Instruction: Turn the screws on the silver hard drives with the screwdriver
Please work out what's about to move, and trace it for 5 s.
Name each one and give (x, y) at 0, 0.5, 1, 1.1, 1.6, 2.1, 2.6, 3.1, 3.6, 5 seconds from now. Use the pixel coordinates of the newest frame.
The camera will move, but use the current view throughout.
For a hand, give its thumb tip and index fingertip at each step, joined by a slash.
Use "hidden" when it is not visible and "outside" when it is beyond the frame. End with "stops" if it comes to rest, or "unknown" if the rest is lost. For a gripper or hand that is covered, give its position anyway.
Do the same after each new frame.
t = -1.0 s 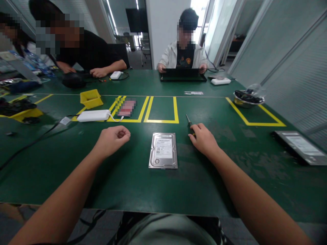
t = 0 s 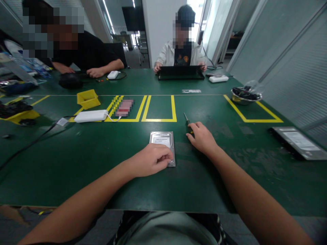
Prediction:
black and yellow screwdriver: (188, 123) (188, 123) (188, 123) (188, 123) (188, 123) (188, 123) (188, 123) (188, 123) (187, 123) (194, 145)
left hand: (169, 161)/(171, 163) (175, 163)/(176, 167) (174, 165)/(176, 168) (175, 165)/(176, 168) (175, 164)/(173, 168) (174, 165)/(173, 168) (173, 166)/(174, 165) (174, 166)/(174, 166) (172, 166)/(174, 165) (171, 169)/(172, 169)
right hand: (188, 133)/(188, 127) (188, 134)/(189, 127) (189, 134)/(189, 128) (188, 134)/(188, 128) (188, 135)/(188, 128) (188, 134)/(188, 128) (188, 134)/(188, 127) (188, 134)/(188, 127) (189, 132)/(187, 126) (201, 137)/(199, 127)

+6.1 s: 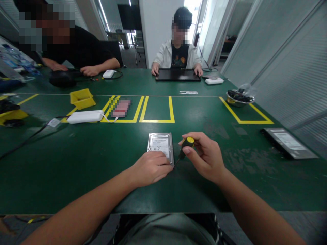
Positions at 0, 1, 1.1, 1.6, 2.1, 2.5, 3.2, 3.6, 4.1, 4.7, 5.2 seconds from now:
black and yellow screwdriver: (184, 150) (184, 151) (184, 151) (183, 151) (181, 151) (179, 150) (177, 147) (178, 146) (179, 147) (180, 151) (179, 153)
right hand: (184, 149)/(183, 139) (183, 152)/(183, 140) (183, 151)/(183, 140) (183, 151)/(182, 139) (181, 153)/(176, 140) (180, 152)/(175, 139) (179, 147)/(171, 134) (181, 144)/(174, 132) (183, 146)/(174, 134) (182, 151)/(177, 141) (181, 155)/(176, 148)

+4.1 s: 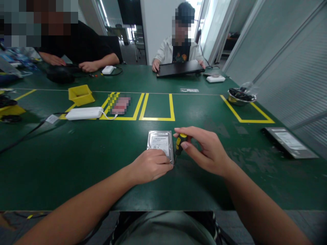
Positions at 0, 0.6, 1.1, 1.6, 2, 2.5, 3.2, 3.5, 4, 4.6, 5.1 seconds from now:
black and yellow screwdriver: (179, 146) (181, 149) (180, 152) stops
right hand: (183, 145)/(175, 132) (182, 150)/(178, 139) (182, 153)/(177, 146) (182, 158)/(177, 150) (187, 155)/(178, 151) (187, 153)/(180, 150) (186, 156)/(179, 152) (184, 157)/(182, 154) (185, 156)/(180, 153) (186, 155)/(180, 149) (182, 156)/(182, 153)

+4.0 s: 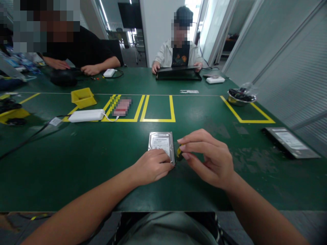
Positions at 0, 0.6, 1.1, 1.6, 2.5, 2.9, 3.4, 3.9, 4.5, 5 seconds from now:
right hand: (186, 156)/(181, 153) (186, 155)/(181, 150) (183, 156)/(183, 153) (182, 159)/(181, 154) (192, 157)/(175, 148) (184, 158)/(180, 151) (187, 156)/(180, 149) (185, 159)/(181, 149) (187, 157)/(180, 146) (183, 157)/(180, 149)

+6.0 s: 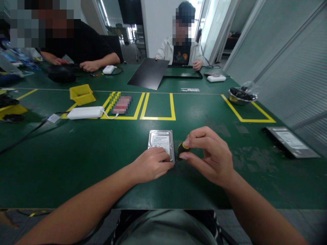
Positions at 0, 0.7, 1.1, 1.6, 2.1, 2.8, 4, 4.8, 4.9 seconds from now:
right hand: (183, 156)/(185, 148) (186, 154)/(184, 150) (184, 155)/(184, 150) (187, 156)/(182, 148) (183, 156)/(185, 147) (183, 155)/(183, 149) (189, 154)/(180, 147) (192, 154)/(176, 143) (190, 154)/(176, 144)

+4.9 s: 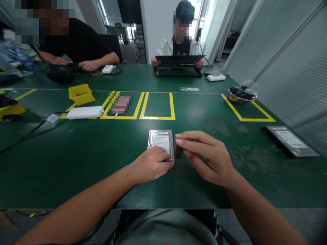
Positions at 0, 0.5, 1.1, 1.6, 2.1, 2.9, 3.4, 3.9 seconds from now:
right hand: (189, 154)/(175, 143) (187, 153)/(177, 142) (187, 154)/(177, 144) (186, 153)/(178, 142) (185, 152)/(178, 143) (183, 157)/(184, 148) (189, 153)/(178, 147) (185, 156)/(181, 147)

